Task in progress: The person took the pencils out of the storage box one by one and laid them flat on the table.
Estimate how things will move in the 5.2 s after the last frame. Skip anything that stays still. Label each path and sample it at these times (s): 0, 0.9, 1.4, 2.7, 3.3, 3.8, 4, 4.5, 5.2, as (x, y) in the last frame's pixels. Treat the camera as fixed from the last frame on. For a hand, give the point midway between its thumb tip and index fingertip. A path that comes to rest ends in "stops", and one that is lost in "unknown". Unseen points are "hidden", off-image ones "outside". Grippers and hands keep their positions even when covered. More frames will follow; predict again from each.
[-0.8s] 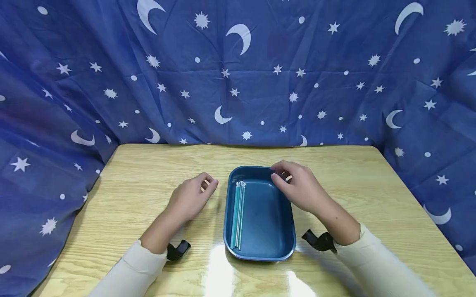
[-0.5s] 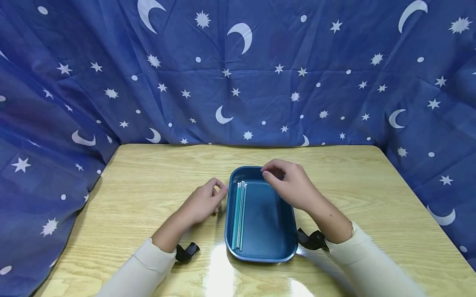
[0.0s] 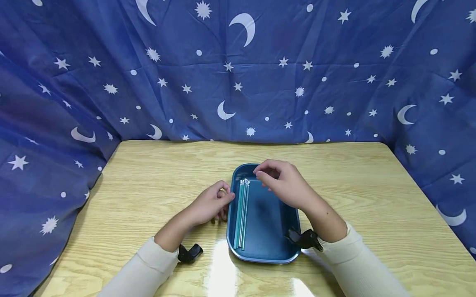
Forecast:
right hand: (254, 173) (251, 178) (248, 177) (244, 189) (241, 197) (242, 199) (242, 199) (244, 200) (242, 204)

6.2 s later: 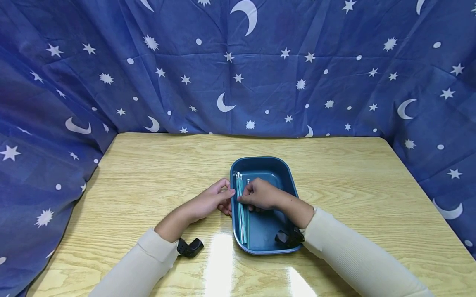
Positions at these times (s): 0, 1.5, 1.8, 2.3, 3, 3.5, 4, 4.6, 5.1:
teal pencil with eraser: (243, 208) (246, 200) (250, 196) (263, 190) (274, 183) (279, 177) (286, 173) (293, 169) (297, 170)
right hand: (241, 202) (244, 193) (248, 190) (260, 184) (271, 177) (277, 171) (283, 167) (289, 164) (293, 165)

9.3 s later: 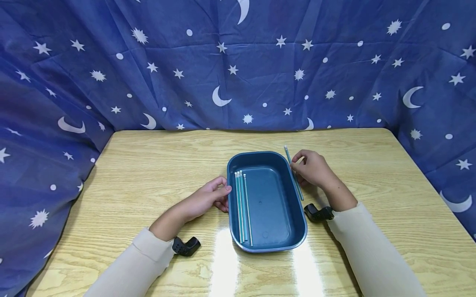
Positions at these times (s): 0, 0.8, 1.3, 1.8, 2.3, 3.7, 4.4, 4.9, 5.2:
right hand: (291, 164) (289, 159) (286, 158) (283, 158) (285, 155) (278, 158) (270, 160) (260, 164) (253, 164)

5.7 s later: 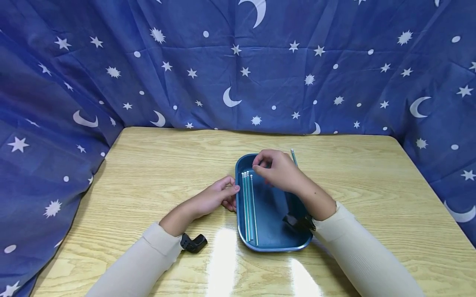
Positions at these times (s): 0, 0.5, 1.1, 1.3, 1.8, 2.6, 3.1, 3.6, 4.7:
teal pencil with eraser: (254, 210) (254, 210) (254, 210) (254, 210) (254, 210) (255, 211) (260, 211) (258, 210) (265, 195)
right hand: (253, 168) (248, 172) (248, 184) (247, 186) (247, 192) (248, 193) (248, 193) (248, 189) (255, 171)

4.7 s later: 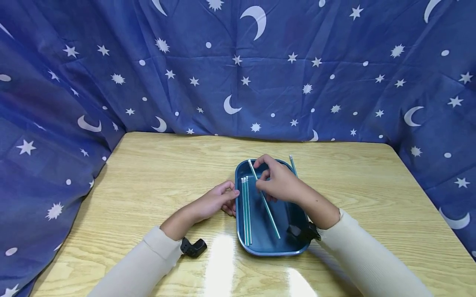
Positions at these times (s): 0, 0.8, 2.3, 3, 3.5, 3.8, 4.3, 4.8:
teal pencil with eraser: (264, 199) (276, 194) (298, 178) (302, 178) (304, 177) stops
right hand: (254, 175) (269, 169) (296, 155) (298, 155) (300, 156) (302, 154) (303, 156) (306, 158)

